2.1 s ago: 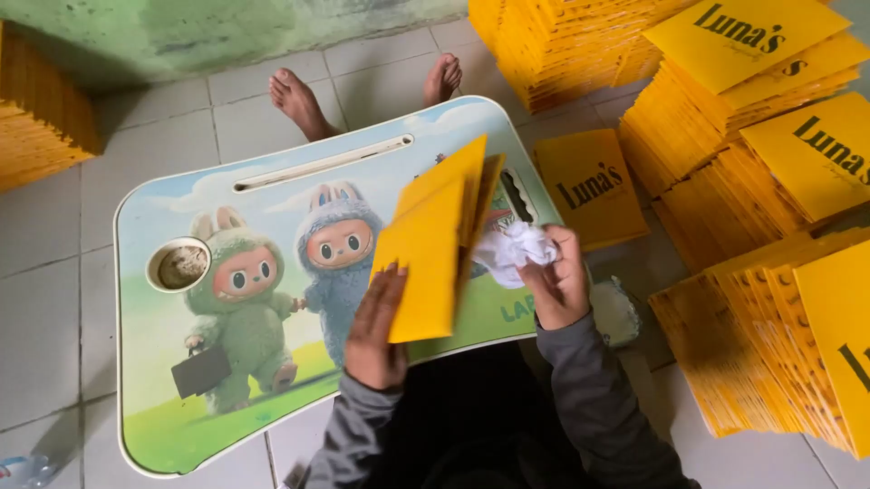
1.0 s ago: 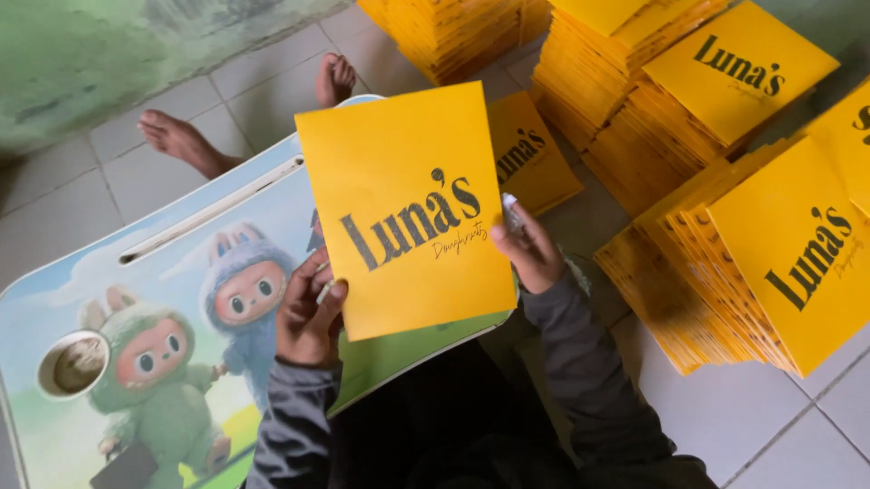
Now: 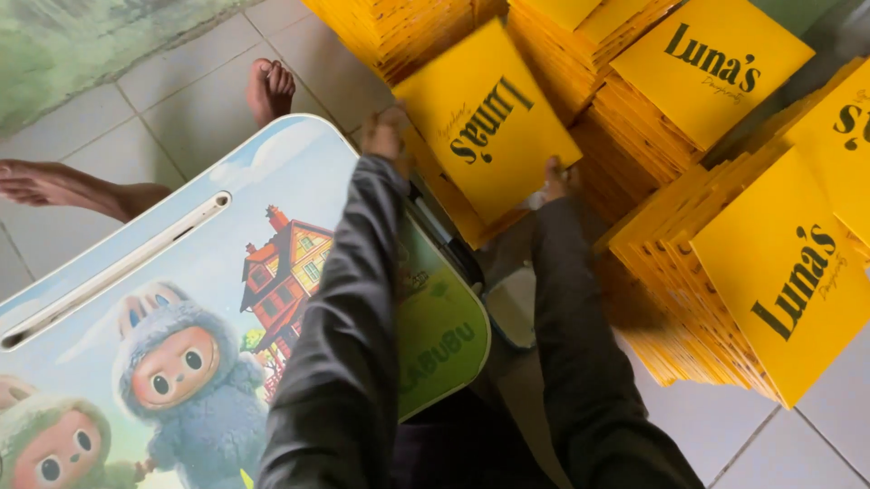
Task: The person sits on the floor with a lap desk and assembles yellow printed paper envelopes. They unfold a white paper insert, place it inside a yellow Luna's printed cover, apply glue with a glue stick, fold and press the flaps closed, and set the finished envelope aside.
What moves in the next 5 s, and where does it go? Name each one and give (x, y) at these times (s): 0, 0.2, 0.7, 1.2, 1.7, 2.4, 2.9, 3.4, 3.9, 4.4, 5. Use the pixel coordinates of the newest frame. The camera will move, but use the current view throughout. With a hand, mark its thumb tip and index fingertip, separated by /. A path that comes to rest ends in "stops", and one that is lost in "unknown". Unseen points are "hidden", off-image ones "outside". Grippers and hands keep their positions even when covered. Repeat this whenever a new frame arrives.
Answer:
yellow Luna's cover: (487, 122) (489, 154) (480, 172) stops
crumpled white cloth: (534, 240) (532, 233) (528, 220) (614, 361) (623, 382) stops
yellow Luna's cover with white inside: (788, 276) (788, 276) (788, 276) (788, 276) (769, 277) (344, 372) (318, 389) (343, 391) (338, 358) (332, 356) (353, 348)
left hand: (404, 108)/(379, 109) (420, 105)/(400, 117) (458, 167)/(439, 143) (574, 285)/(576, 278) (658, 256)/(639, 254) (163, 379)/(152, 336) (230, 410)/(267, 358) (264, 382)/(257, 370) (273, 294)/(280, 280) (208, 379)/(237, 342) (323, 373)/(302, 331)
right hand: (548, 157)/(561, 159) (536, 173)/(560, 180) (541, 206)/(547, 178) (634, 376)/(639, 366) (766, 360)/(780, 345) (420, 403)/(395, 404) (467, 408)/(443, 371) (450, 433)/(417, 405) (453, 432)/(420, 377) (453, 445)/(454, 336) (552, 368)/(560, 336)

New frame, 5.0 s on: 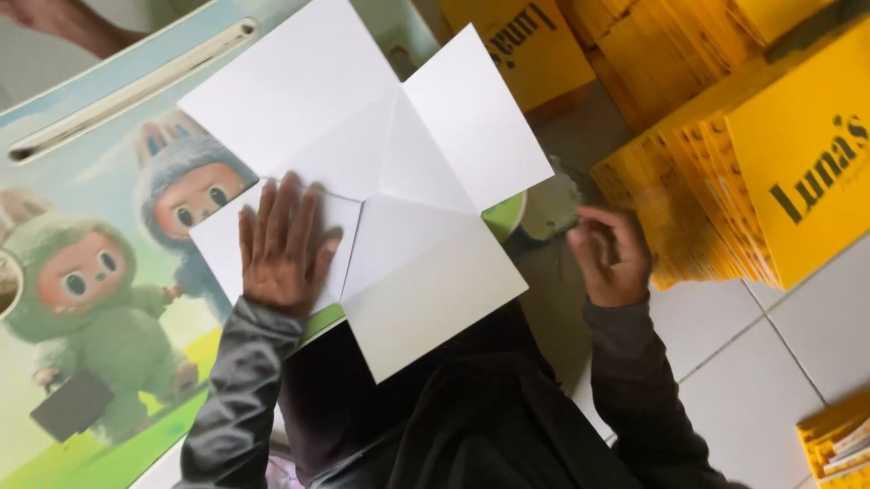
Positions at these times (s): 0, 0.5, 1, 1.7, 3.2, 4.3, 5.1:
yellow Luna's cover with white inside: (374, 201) (392, 209) (369, 229) (375, 233) (366, 222) (370, 232) (357, 219)
grey cardboard square: hidden (564, 284) (626, 339) (387, 225) (375, 218) (380, 228) (356, 220)
left hand: (336, 233)/(316, 187) (353, 248)/(330, 203) (275, 256)/(295, 218) (356, 270)/(344, 224) (425, 266)/(407, 211) (417, 262)/(405, 216) (437, 232)/(452, 180)
right hand: (564, 236)/(575, 207) (594, 294)/(624, 267) (728, 263)/(706, 238) (440, 227)/(418, 172) (459, 216)/(429, 172) (452, 232)/(425, 179) (589, 207)/(593, 176)

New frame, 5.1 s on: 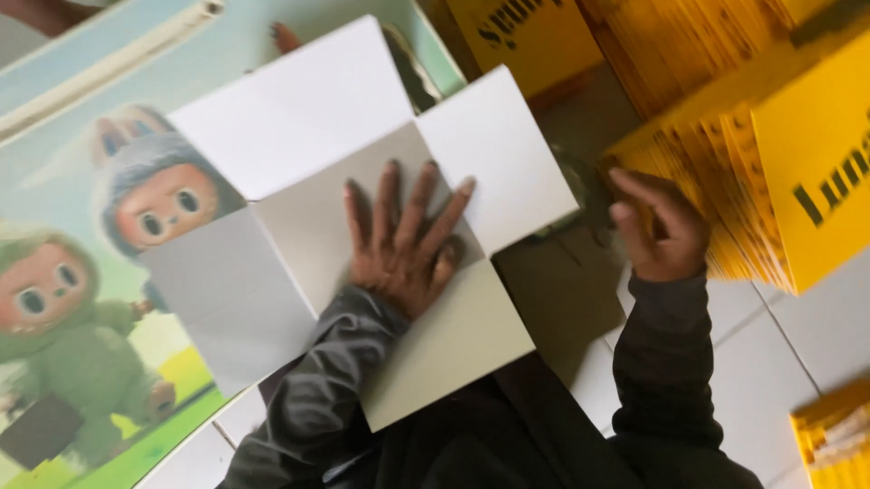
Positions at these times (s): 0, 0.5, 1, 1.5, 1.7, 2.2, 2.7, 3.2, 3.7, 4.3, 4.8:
thin glue applicator stick: hidden (566, 246) (567, 211) (567, 206) (566, 212) (598, 227) (566, 222) (574, 217) (578, 214) (566, 186) (521, 102)
left hand: (451, 240)/(468, 186) (451, 241)/(478, 186) (454, 238)/(476, 185) (456, 237)/(475, 184) (463, 238)/(474, 184) stops
right hand: (610, 216)/(616, 182) (571, 252)/(577, 244) (579, 220)/(577, 213) (570, 200)/(571, 195) (571, 207)/(572, 207) (643, 242)/(637, 241) (590, 236)/(579, 232) (591, 230)/(578, 227) (602, 227)/(589, 223) (583, 193)/(573, 192) (535, 100)/(527, 103)

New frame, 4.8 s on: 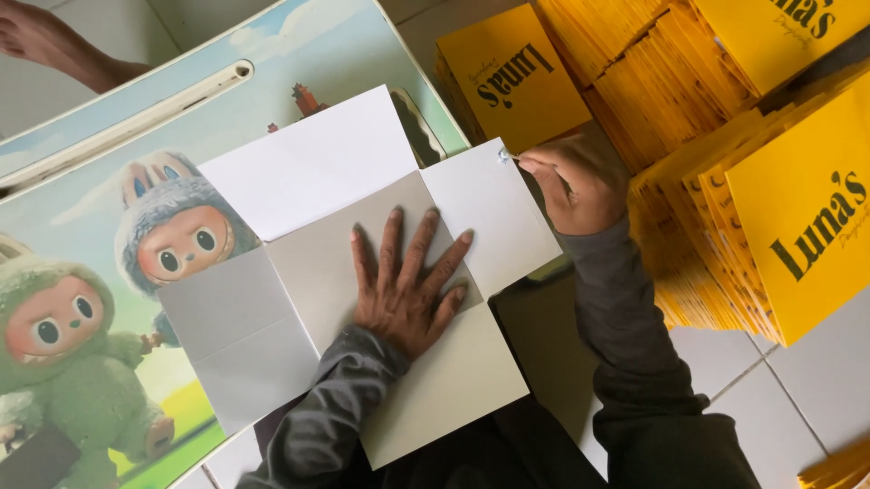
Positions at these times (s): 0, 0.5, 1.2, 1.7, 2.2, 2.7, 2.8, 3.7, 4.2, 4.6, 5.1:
grey cardboard square: (375, 273) (374, 273) (374, 272) (375, 272) (375, 274) (376, 272) (374, 272) (371, 274) (375, 272) (377, 275) (367, 290)
thin glue applicator stick: (518, 160) (529, 188) (470, 165) (444, 177) (446, 173) (497, 290) (498, 293) (516, 169) (450, 167) (582, 149) (454, 202)
left hand: (461, 287)/(472, 234) (459, 288)/(470, 235) (457, 289)/(469, 235) (457, 288)/(468, 235) (456, 288)/(469, 236) (456, 286)/(468, 233) (456, 286)/(468, 233) (458, 288)/(469, 234) (457, 288)/(468, 235) (460, 291)/(459, 229) (334, 285)/(328, 226)
right hand: (530, 159)/(523, 162) (542, 188)/(532, 188) (480, 157)/(472, 159) (455, 174)/(447, 177) (464, 166)/(454, 168) (523, 293)/(509, 289) (519, 296)/(505, 292) (538, 162)/(526, 163) (464, 157)/(462, 157) (638, 146)/(617, 146) (519, 161)/(491, 174)

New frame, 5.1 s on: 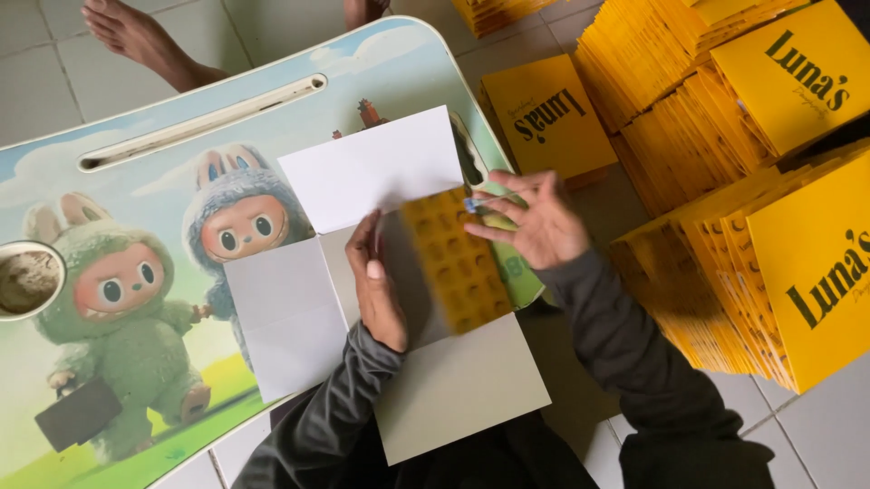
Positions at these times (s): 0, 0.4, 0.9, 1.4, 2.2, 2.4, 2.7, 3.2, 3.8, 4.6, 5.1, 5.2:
grey cardboard square: (408, 274) (365, 271) (366, 256) (368, 255) (368, 253) (374, 260) (381, 265) (368, 272) (358, 291) (382, 233) (379, 236) (377, 239)
thin glue applicator stick: (489, 206) (468, 229) (598, 257) (570, 259) (584, 233) (443, 235) (331, 235) (269, 243) (250, 259) (253, 287) (245, 310) (250, 335)
left hand: (381, 264)/(378, 214) (447, 260)/(447, 236) (463, 282)/(450, 229) (468, 286)/(453, 228) (454, 299)/(450, 248) (458, 305)/(452, 255) (458, 311)/(446, 271) (456, 309)/(442, 273) (451, 310)/(437, 284) (447, 312)/(433, 267) (453, 312)/(441, 266) (453, 309)/(442, 256)
right hand: (553, 174)/(527, 184) (517, 190)/(496, 207) (611, 251)/(614, 246) (576, 257)/(577, 255) (626, 220)/(612, 218) (483, 212)/(476, 204) (342, 216)/(340, 211) (271, 228)/(268, 225) (251, 246)/(247, 248) (257, 282)/(249, 283) (253, 302)/(242, 306) (256, 319)/(245, 326)

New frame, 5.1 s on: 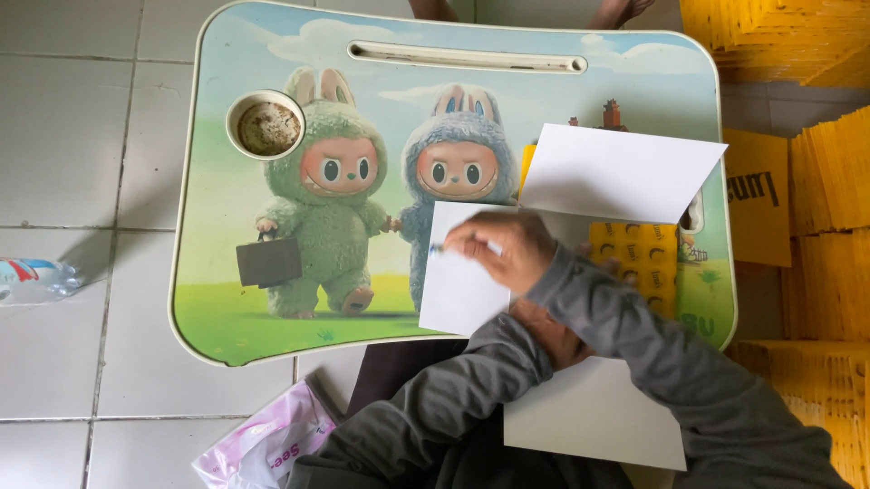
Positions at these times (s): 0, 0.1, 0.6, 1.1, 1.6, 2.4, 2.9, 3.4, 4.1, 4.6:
yellow Luna's cover with white inside: (594, 283) (593, 280) (595, 276) (595, 279) (596, 284) (600, 251) (593, 243) (602, 257) stops
grey cardboard square: (568, 231) (564, 233) (557, 237) (558, 246) (559, 248) (572, 222) (558, 216) (558, 230) (552, 222) (558, 235)
thin glue applicator stick: (446, 247) (442, 271) (438, 299) (442, 314) (630, 270) (689, 348) (683, 356) (693, 318) (458, 291) (456, 293)
left hand: (614, 334)/(619, 286) (612, 331)/(630, 278) (619, 317)/(634, 281) (611, 322)/(630, 282) (621, 331)/(626, 285) (627, 298)/(632, 252) (620, 291)/(629, 246) (625, 319)/(632, 266) (626, 312)/(633, 276) (642, 307)/(645, 289)
right hand: (456, 243)/(445, 243) (452, 259)/(441, 261) (449, 294)/(439, 301) (455, 304)/(444, 313) (678, 286)/(676, 278) (694, 348)/(694, 343) (702, 357)/(697, 357) (759, 320)/(754, 313) (460, 279)/(459, 287) (457, 286)/(456, 295)

